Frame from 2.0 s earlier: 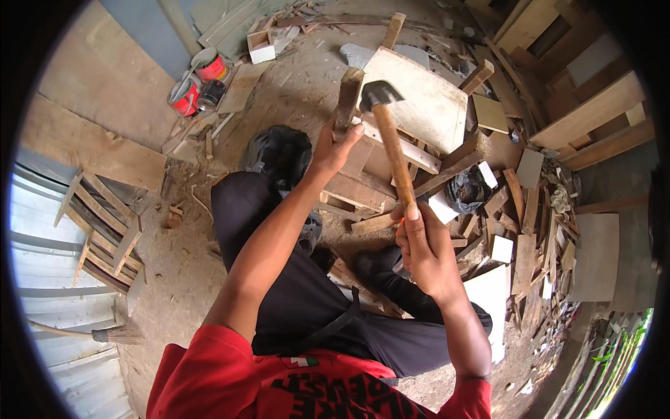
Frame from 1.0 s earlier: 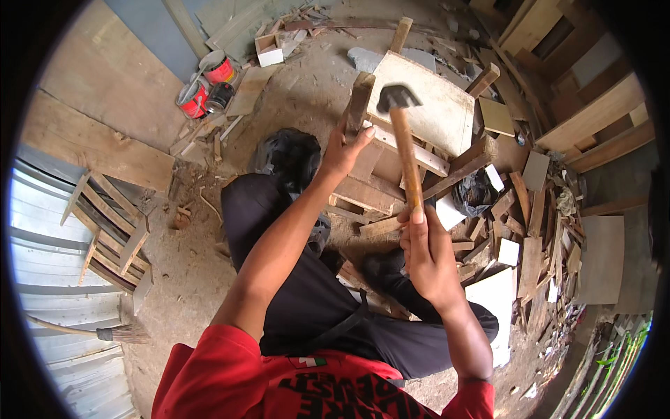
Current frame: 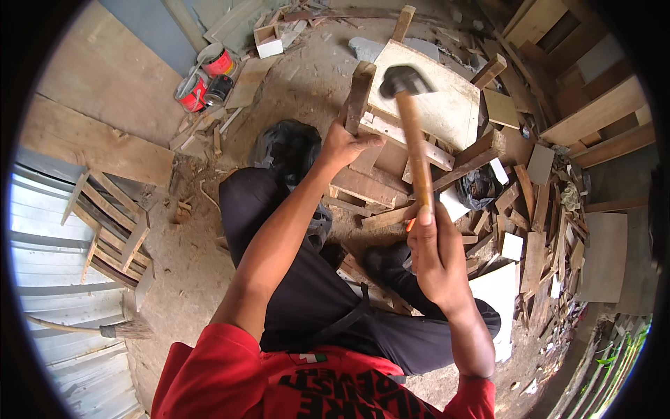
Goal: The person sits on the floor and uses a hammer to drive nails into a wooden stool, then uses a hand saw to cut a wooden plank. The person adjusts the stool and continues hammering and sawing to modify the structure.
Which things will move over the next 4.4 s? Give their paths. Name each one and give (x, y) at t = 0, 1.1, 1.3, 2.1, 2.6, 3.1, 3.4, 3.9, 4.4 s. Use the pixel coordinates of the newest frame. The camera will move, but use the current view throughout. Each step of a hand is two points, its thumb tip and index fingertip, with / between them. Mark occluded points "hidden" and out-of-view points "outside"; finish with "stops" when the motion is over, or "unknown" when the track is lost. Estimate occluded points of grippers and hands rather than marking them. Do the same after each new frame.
claw hammer with wooden handle: (416, 145) (405, 159) (438, 122) (407, 163) (449, 145) (434, 159) (416, 155) (421, 139) (422, 139)
left hand: (385, 140)/(373, 115) (384, 140)/(373, 114) (386, 140)/(375, 114) (384, 138)/(373, 117) (369, 122)/(370, 114) (364, 121)/(366, 112) (366, 125)/(368, 115) (368, 123)/(370, 116) (382, 142)/(375, 117)
right hand: (424, 212)/(411, 224) (422, 214)/(409, 231) (440, 198)/(418, 216) (424, 211)/(414, 227) (429, 218)/(430, 223) (437, 225)/(443, 213) (433, 217)/(442, 170) (429, 216)/(433, 167) (433, 212)/(439, 164)

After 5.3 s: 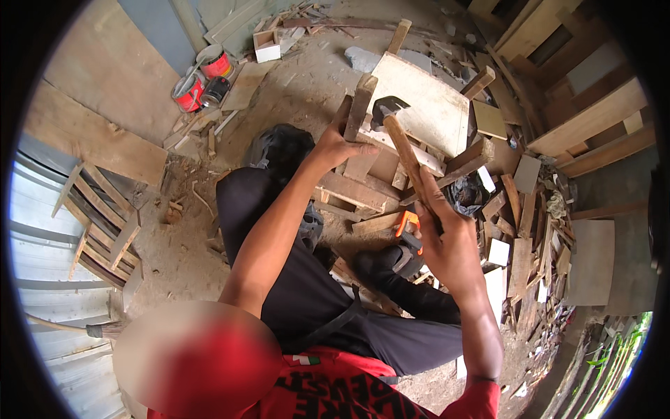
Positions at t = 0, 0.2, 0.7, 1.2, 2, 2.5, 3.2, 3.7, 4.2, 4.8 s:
claw hammer with wooden handle: (406, 155) (451, 134) (402, 169) (403, 166) (399, 166) (422, 171) (435, 242) (425, 249) (427, 254) (430, 262)
wooden stool frame: (415, 123) (416, 123) (414, 123) (413, 120) (413, 125) (413, 127) (417, 125) (434, 134) (449, 157) (405, 131)
left hand: (376, 151)/(368, 124) (375, 150)/(366, 124) (375, 148)/(368, 126) (375, 148)/(368, 125) (376, 149)/(368, 126) (375, 158)/(361, 118) (363, 141)/(358, 126) (376, 109)/(373, 117) (321, 150)/(363, 134) (306, 156)/(342, 157)
right hand: (427, 214)/(431, 169) (441, 206)/(456, 159) (421, 216)/(432, 169) (428, 217)/(435, 167) (420, 212)/(433, 163) (434, 221)/(449, 176) (437, 255)/(439, 256) (435, 265)/(447, 264) (458, 200)/(465, 189) (364, 140)/(393, 118)

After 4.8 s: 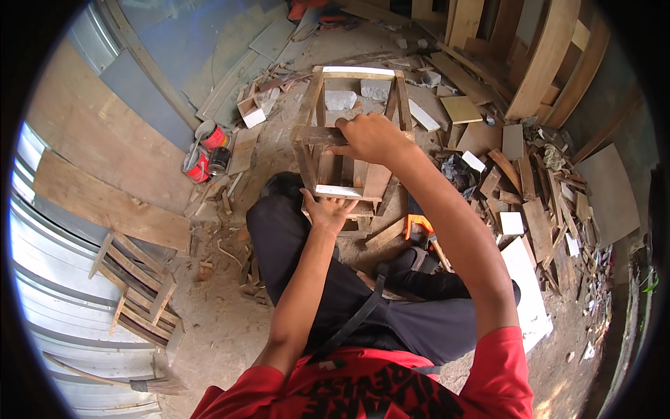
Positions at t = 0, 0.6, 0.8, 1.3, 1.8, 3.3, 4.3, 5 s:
wooden stool frame: (354, 134) (335, 131) (332, 134) (348, 130) (348, 130) (338, 125) (339, 117) (332, 123)
short reddish-brown plank: hidden hidden hidden (412, 167) (412, 167) (412, 167) (395, 157) (387, 223)
long light wooden plank: (386, 234) (386, 234) (386, 234) (386, 234) (387, 231) (470, 220) stops
left hand: (301, 186)/(333, 182) (288, 179)/(319, 177) (290, 180)/(318, 184) (274, 195)/(280, 198) (326, 218)/(326, 221) (351, 179)/(331, 165) (364, 187)/(346, 183) (362, 174)/(356, 169)
right hand: (330, 153)/(350, 131) (303, 145)/(318, 119) (316, 140)/(332, 109) (391, 238)/(393, 244) (376, 230)/(377, 238) (407, 219)/(419, 213) (388, 179)/(390, 170) (376, 220)/(376, 219)

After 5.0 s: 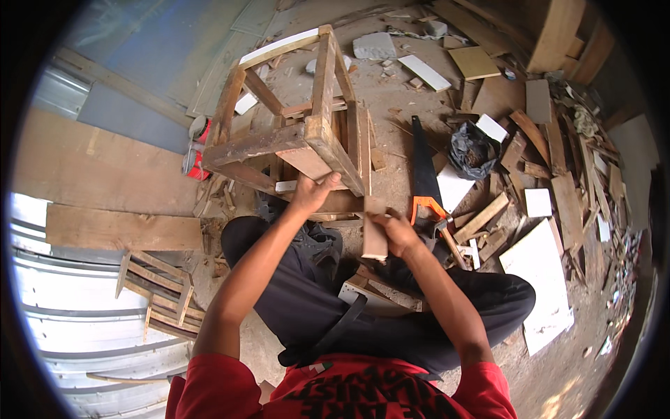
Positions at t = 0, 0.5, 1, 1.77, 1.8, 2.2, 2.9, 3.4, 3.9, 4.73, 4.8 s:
wooden stool frame: (288, 120) (294, 121) (310, 120) (314, 121) (314, 121) (324, 113) (323, 118) (317, 116) (313, 119) (303, 129) (304, 127)
short reddish-brown plank: (375, 227) (347, 231) (386, 94) (318, 153) (319, 154) hidden hidden hidden (316, 152) (310, 158) (310, 156)
left hand: (337, 174)/(335, 163) (326, 184)/(330, 162) (334, 191)/(317, 150) (342, 197)/(320, 149) (343, 197)/(320, 149) (338, 185)/(336, 150) (333, 192)/(336, 164) (333, 184)/(328, 163) (343, 186)/(319, 154) (339, 171)/(337, 145) (335, 171)/(335, 146)
right hand: (372, 213)/(375, 208) (349, 214)/(352, 213) (378, 102)/(400, 88) (356, 131)/(356, 112) (357, 131)/(357, 112) (358, 125)/(357, 106) (349, 124)/(349, 105) (343, 120)/(345, 98) (333, 124)/(326, 111) (365, 156)/(356, 158) (363, 157)/(357, 157)

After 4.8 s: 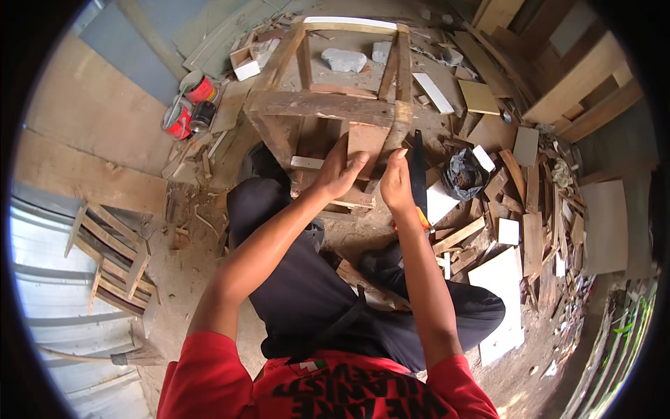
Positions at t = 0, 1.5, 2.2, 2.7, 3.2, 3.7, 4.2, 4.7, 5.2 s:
short reddish-brown plank: (344, 134) (299, 134) (439, 191) (455, 196) stops
long light wooden plank: (459, 235) (459, 235) (459, 235) (465, 229) (495, 190) (361, 200) (328, 158) (329, 154) (333, 147)
left hand: (367, 156)/(362, 132) (255, 117)/(280, 102) (378, 201)/(376, 198) (373, 213)/(371, 210) (351, 176)/(356, 176) (331, 154)/(336, 147) (324, 138)/(326, 128) (320, 131)/(323, 114) (317, 132)/(323, 120)
right hand: (394, 150)/(379, 149) (399, 221)/(409, 209) (436, 201)/(429, 204) (433, 231)/(445, 243) (437, 210)/(433, 203) (357, 235)/(362, 236) (337, 196)/(348, 188) (342, 195)/(352, 187) (341, 180)/(342, 177)

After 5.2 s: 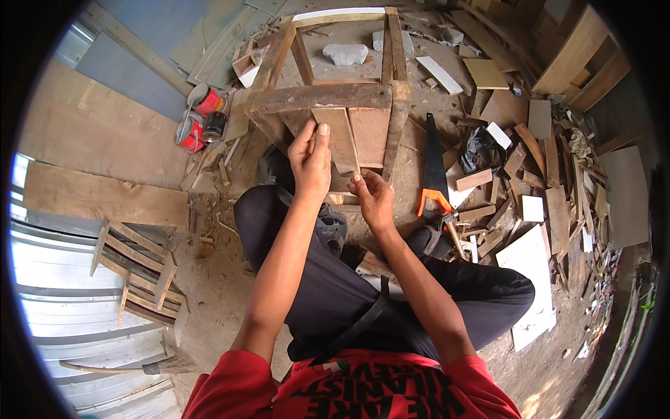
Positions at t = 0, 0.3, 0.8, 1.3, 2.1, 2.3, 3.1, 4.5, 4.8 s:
left hand: (323, 129)/(328, 117) (350, 138)/(345, 125) (349, 138)/(346, 121) (347, 167)/(339, 160) (348, 167)/(345, 160) (347, 168)/(345, 161) (350, 165)/(346, 160) stops

